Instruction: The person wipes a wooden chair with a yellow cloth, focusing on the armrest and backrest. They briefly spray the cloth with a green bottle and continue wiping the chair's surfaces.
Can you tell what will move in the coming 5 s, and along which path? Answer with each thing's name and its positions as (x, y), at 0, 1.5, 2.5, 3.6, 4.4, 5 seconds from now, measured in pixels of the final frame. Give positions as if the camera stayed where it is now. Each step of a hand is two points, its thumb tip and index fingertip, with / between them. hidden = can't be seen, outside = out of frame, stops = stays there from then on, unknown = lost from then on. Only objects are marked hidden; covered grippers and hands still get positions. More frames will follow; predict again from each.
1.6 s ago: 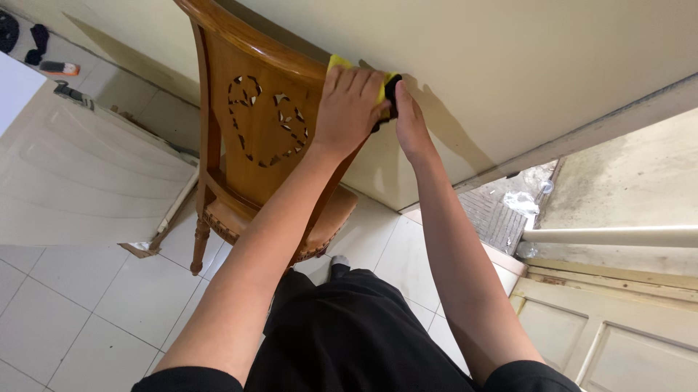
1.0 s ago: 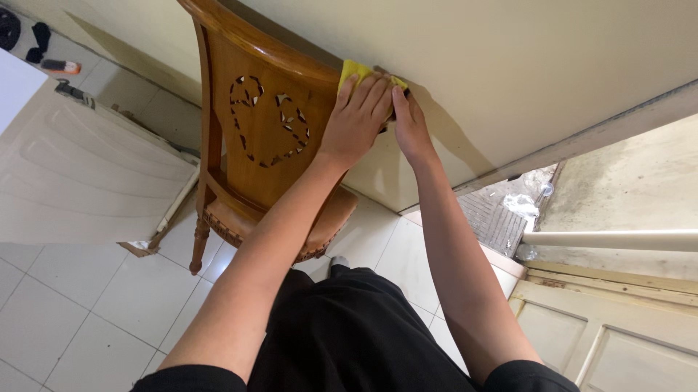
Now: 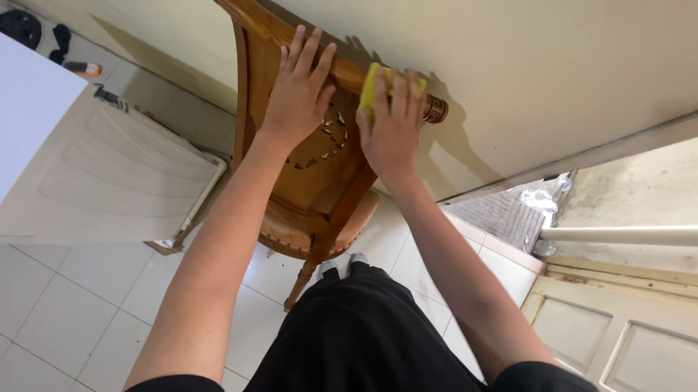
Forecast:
yellow cloth with black trim: (388, 90) (378, 92) (365, 86) (347, 77) (351, 82) (353, 78)
left hand: (329, 83)/(331, 44) (320, 91)/(333, 46) (315, 75)/(325, 45) (298, 85)/(313, 43) stops
right hand: (362, 108)/(382, 70) (366, 101)/(376, 68) (342, 100)/(360, 65) (343, 63)/(351, 47) (340, 103)/(347, 57) (338, 97)/(349, 49)

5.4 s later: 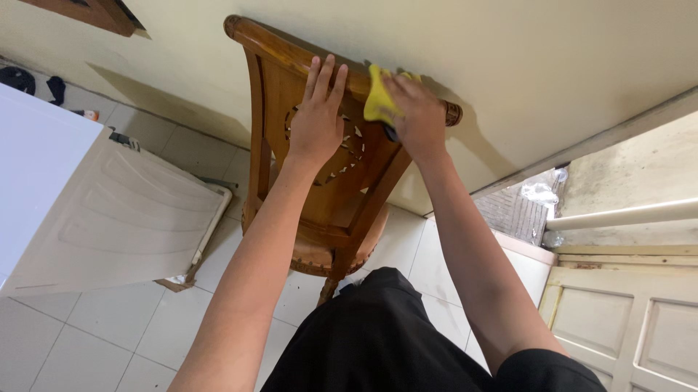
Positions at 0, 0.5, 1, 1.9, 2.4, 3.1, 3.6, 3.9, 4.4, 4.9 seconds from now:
yellow cloth with black trim: (387, 96) (410, 103) (428, 110) (428, 110) (427, 107) (413, 100) (388, 94) (369, 88) (369, 92) (346, 80)
left hand: (327, 113)/(342, 66) (339, 114)/(344, 69) (390, 129)/(402, 85) (399, 128)/(406, 84) (400, 126)/(408, 84) (390, 131)/(397, 84) (342, 111)/(348, 67) (332, 108)/(338, 65) (331, 113)/(332, 70) (352, 118)/(343, 88)
right hand: (377, 109)/(384, 72) (405, 114)/(412, 81) (422, 124)/(431, 87) (430, 133)/(437, 89) (426, 125)/(431, 84) (410, 111)/(416, 77) (386, 118)/(388, 73) (372, 112)/(369, 66) (366, 115)/(366, 73) (352, 110)/(341, 73)

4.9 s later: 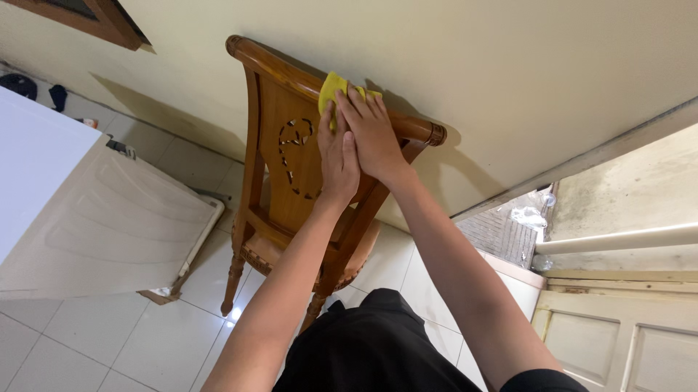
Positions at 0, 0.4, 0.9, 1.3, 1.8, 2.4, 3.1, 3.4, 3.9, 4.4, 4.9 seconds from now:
yellow cloth with black trim: (342, 98) (331, 94) (334, 91) (348, 90) (349, 87) (341, 92) (337, 112) (334, 114) (338, 107) (337, 82) (324, 72)
left hand: (347, 133)/(339, 105) (352, 101)/(335, 75) (353, 109)/(337, 80) (355, 102)/(331, 76) (341, 66)/(314, 63) (340, 97)/(313, 54) (337, 105)/(323, 85) (341, 112)/(318, 100) (345, 123)/(336, 85) (350, 84)/(328, 64) (328, 74)/(316, 55)
right hand: (348, 126)/(338, 91) (378, 107)/(361, 81) (357, 92)/(353, 89) (376, 92)/(355, 67) (361, 85)/(353, 52) (351, 116)/(341, 66) (339, 102)/(326, 75) (334, 101)/(334, 86) (350, 75)/(343, 60) (361, 68)/(348, 66) (372, 78)/(363, 78)

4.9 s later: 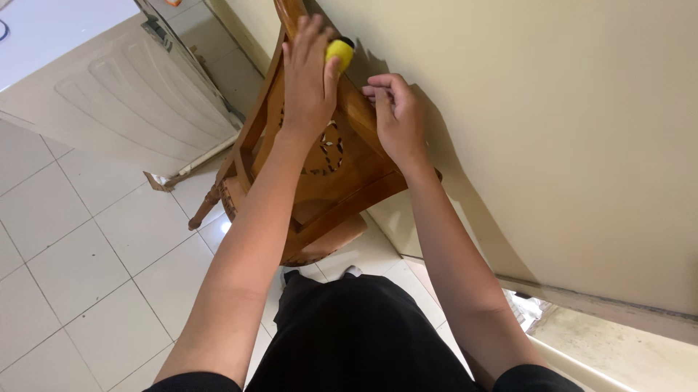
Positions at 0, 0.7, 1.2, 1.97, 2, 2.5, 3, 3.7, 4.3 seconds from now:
yellow cloth with black trim: (332, 54) (353, 82) (325, 58) (343, 75) (343, 76) (339, 78) (342, 87) (332, 72) (343, 92)
left hand: (334, 58)/(331, 30) (362, 83)/(362, 60) (330, 70)/(321, 34) (351, 82)/(350, 56) (351, 84)/(350, 56) (348, 89)/(346, 57) (347, 103)/(348, 68) (338, 81)/(336, 47) (350, 110)/(353, 74)

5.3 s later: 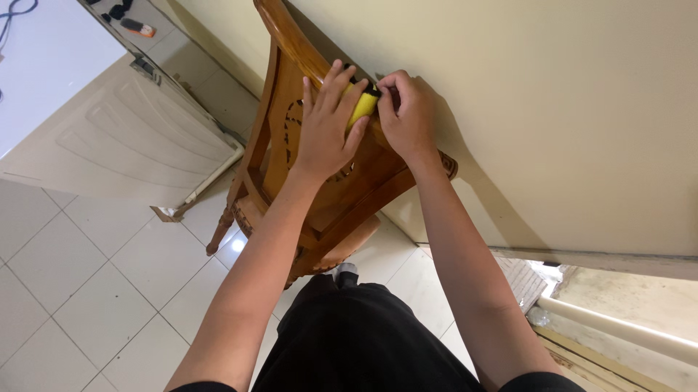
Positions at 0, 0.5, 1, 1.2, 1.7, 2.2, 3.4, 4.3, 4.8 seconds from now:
yellow cloth with black trim: (356, 100) (328, 72) (328, 73) (328, 73) (330, 72) (344, 74) stops
left hand: (363, 112)/(362, 80) (334, 85)/(328, 52) (335, 86)/(330, 54) (336, 85)/(331, 53) (339, 85)/(336, 55) (353, 80)/(349, 56) (346, 88)/(336, 57) stops

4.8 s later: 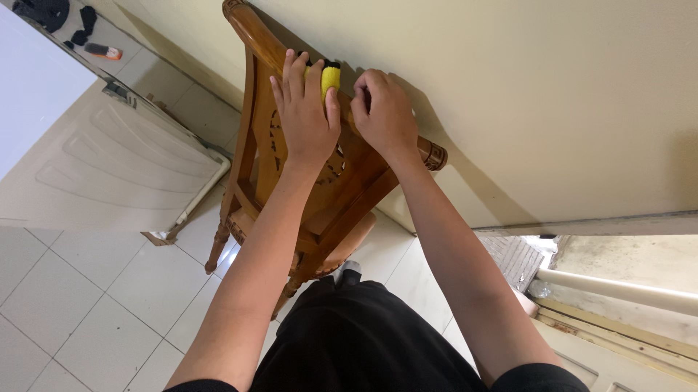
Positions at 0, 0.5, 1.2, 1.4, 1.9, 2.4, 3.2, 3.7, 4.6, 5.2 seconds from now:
yellow cloth with black trim: (324, 81) (327, 82) (336, 88) (338, 94) (323, 82) (324, 82) (324, 82) (327, 94) (314, 79) (305, 71)
left hand: (328, 87)/(320, 60) (331, 91)/(325, 64) (340, 95)/(338, 70) (340, 101)/(339, 75) (328, 89)/(323, 64) (330, 89)/(327, 66) (331, 89)/(327, 66) (331, 106)/(331, 78) (320, 86)/(319, 64) (310, 77)/(309, 53)

